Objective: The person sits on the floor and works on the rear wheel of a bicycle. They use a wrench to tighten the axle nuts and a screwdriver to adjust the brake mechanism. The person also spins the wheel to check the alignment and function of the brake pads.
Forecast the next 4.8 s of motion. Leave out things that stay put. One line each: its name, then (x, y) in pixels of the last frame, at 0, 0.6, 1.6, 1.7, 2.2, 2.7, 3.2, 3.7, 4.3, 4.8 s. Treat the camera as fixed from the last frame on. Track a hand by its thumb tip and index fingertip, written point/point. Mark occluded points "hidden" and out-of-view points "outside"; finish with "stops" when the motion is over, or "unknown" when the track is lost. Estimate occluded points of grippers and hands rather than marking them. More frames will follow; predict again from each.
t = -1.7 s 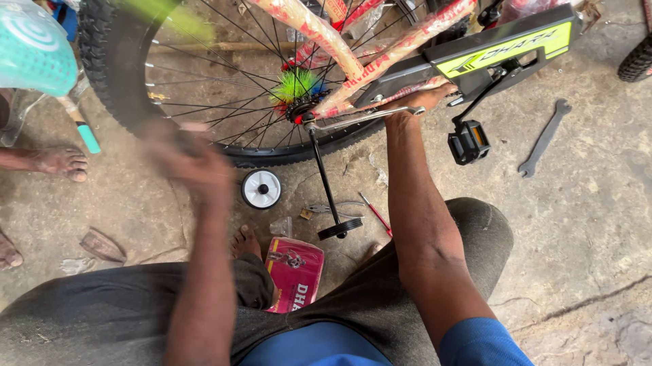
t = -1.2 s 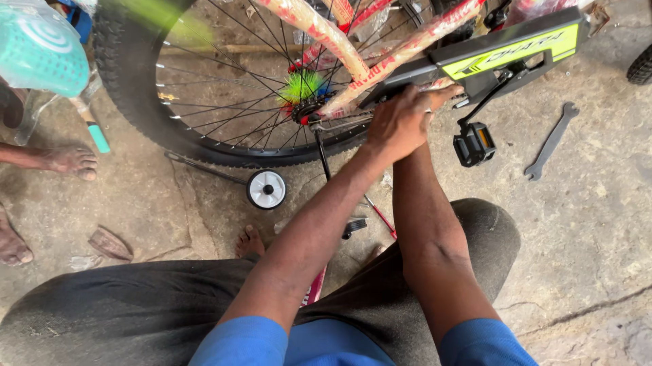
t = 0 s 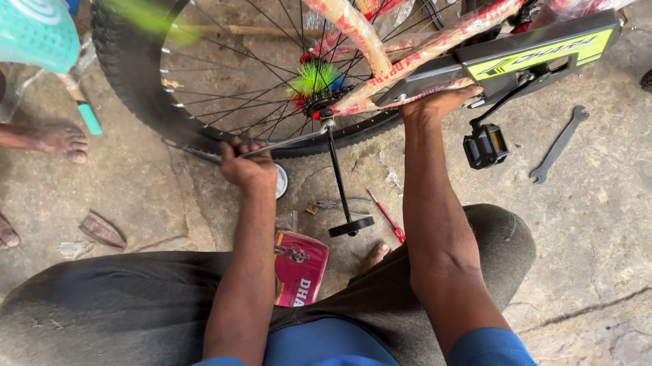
red bicycle wrapped in packaging: (387, 76) (390, 78) (396, 82) (393, 82) (390, 73) (386, 74) (391, 64) (396, 66) (387, 72) (388, 71)
silver offset ring wrench: (280, 143) (292, 149) (306, 146) (306, 146) (306, 146) (304, 141) (357, 95) (315, 113) (260, 136) (277, 141)
left hand: (220, 146)/(237, 146) (254, 155)/(266, 151) (142, 159)/(121, 160) (97, 150)/(80, 145) (92, 71)/(119, 60) (277, 154)/(299, 160) (358, 92)/(355, 74) (375, 76)/(377, 79) (204, 129)/(227, 137) (221, 151)/(240, 148)
right hand: (480, 92)/(454, 54) (479, 95)/(455, 60) (466, 70)/(441, 52) (464, 69)/(440, 51) (462, 67)/(444, 50) (452, 66)/(433, 49) (440, 66)/(429, 51) (448, 69)/(433, 55) stops

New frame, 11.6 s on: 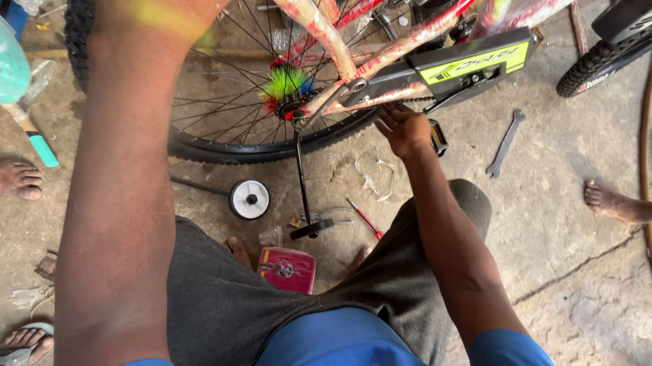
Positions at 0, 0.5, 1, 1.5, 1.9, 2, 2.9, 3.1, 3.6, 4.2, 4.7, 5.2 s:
red bicycle wrapped in packaging: hidden (352, 75) (358, 81) (359, 86) (362, 88) (360, 85) (362, 92) (362, 91) (362, 86) (363, 74) (360, 83) (351, 80)
silver offset ring wrench: (328, 103) (328, 103) (328, 103) (317, 98) (304, 94) (276, 103) (281, 149) (281, 149) (281, 149) (281, 149) (276, 150) (350, 116)
right hand: (402, 112)/(395, 102) (439, 88)/(406, 67) (439, 96)/(408, 61) (441, 96)/(414, 59) (441, 97)/(416, 64) (441, 95)/(416, 64) (443, 95)/(418, 63) (442, 89)/(415, 52) (444, 93)/(420, 60) (447, 92)/(419, 64) (442, 98)/(415, 71) (435, 99)/(412, 70)

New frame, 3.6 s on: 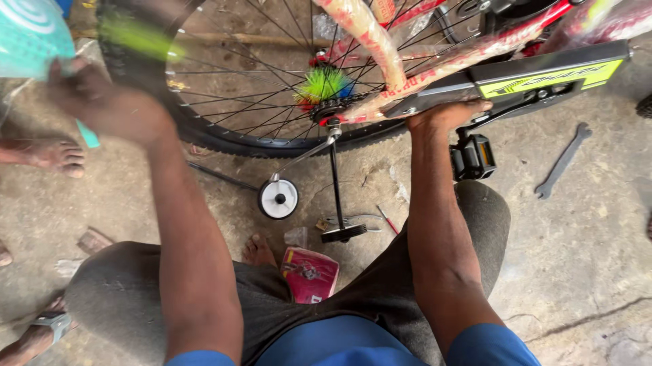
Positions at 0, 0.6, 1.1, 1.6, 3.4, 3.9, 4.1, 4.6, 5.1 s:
red bicycle wrapped in packaging: (399, 89) (403, 80) (397, 85) (387, 80) (385, 88) (385, 100) (390, 112) (386, 104) (397, 108)
silver offset ring wrench: (304, 156) (304, 156) (300, 156) (382, 128) (386, 122) (372, 133) (378, 148) (374, 145) (376, 136)
left hand: (66, 71)/(44, 56) (57, 19)/(55, 19) (270, 155)/(291, 160) (415, 117)/(418, 89) unknown
right hand: (492, 104)/(468, 65) (494, 104)/(466, 69) (488, 109)/(460, 76) (479, 109)/(456, 74) (385, 125)/(410, 118) (378, 139)/(400, 136) (384, 152)/(399, 155) (375, 145)/(406, 153) (383, 137)/(411, 135)

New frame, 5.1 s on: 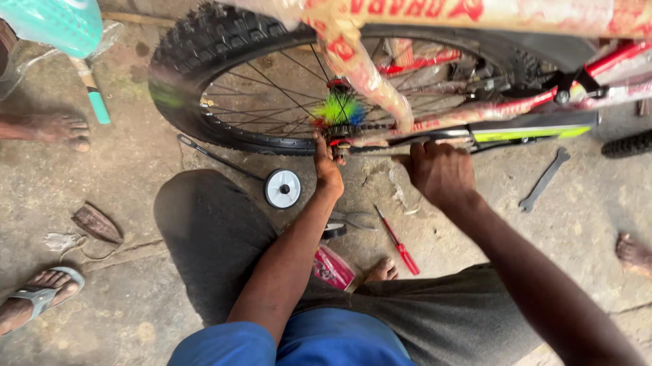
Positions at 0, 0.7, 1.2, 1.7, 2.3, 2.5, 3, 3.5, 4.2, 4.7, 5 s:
red bicycle wrapped in packaging: (407, 127) (393, 125) (388, 114) (400, 116) (392, 109) (404, 107) (408, 109) (415, 106) (405, 119) (399, 112) (404, 87)
silver offset ring wrench: (392, 155) (379, 161) (372, 150) (372, 150) (372, 150) (378, 151) (388, 151) (387, 147) (377, 158) (381, 161) (382, 165)
left hand: (315, 135)/(331, 130) (309, 131)/(324, 127) (301, 128)/(330, 138) (299, 140)/(310, 128) (316, 130)/(328, 136) (331, 132)/(339, 141) (328, 132)/(343, 140) (387, 81)/(388, 58) (392, 72)/(388, 83) (403, 85)/(391, 97) (403, 94)/(390, 106)
right hand: (398, 156)/(422, 156) (398, 165)/(404, 161) (490, 183)/(509, 181) (475, 198)/(472, 190) (427, 158)/(435, 149) (353, 153)/(355, 141) (359, 151)/(369, 146) (383, 155)/(384, 147) (374, 163)/(377, 161) (387, 171)/(389, 168) (394, 166)/(377, 159)

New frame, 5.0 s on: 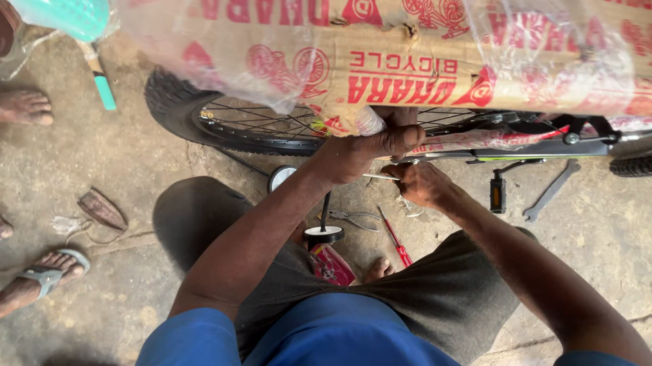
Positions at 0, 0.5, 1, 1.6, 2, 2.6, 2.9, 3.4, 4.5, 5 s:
red bicycle wrapped in packaging: (418, 127) (418, 131) (412, 166) (412, 173) (413, 169) (406, 106) (415, 115) (404, 155) (419, 119) (410, 142)
silver offset ring wrench: (387, 178) (378, 175) (398, 182) (391, 177) (388, 171) (389, 173) (373, 179) (396, 180) (384, 176) (383, 169)
left hand: (417, 140)/(402, 147) (419, 127)/(418, 127) (425, 107)/(423, 118) (424, 116)/(417, 129) (418, 116)/(415, 132) (407, 126)/(404, 138) (407, 118)/(405, 131) (415, 109)/(413, 125) (416, 115)/(409, 128) (422, 112)/(420, 124)
right hand: (399, 181)/(382, 172) (368, 180)/(367, 167) (368, 179)/(371, 171) (362, 176)/(366, 166) (374, 182)/(384, 173) (389, 175)/(392, 174) (368, 176)/(368, 168) (365, 180)/(375, 175) (374, 180)/(373, 168) (376, 178)/(384, 171)

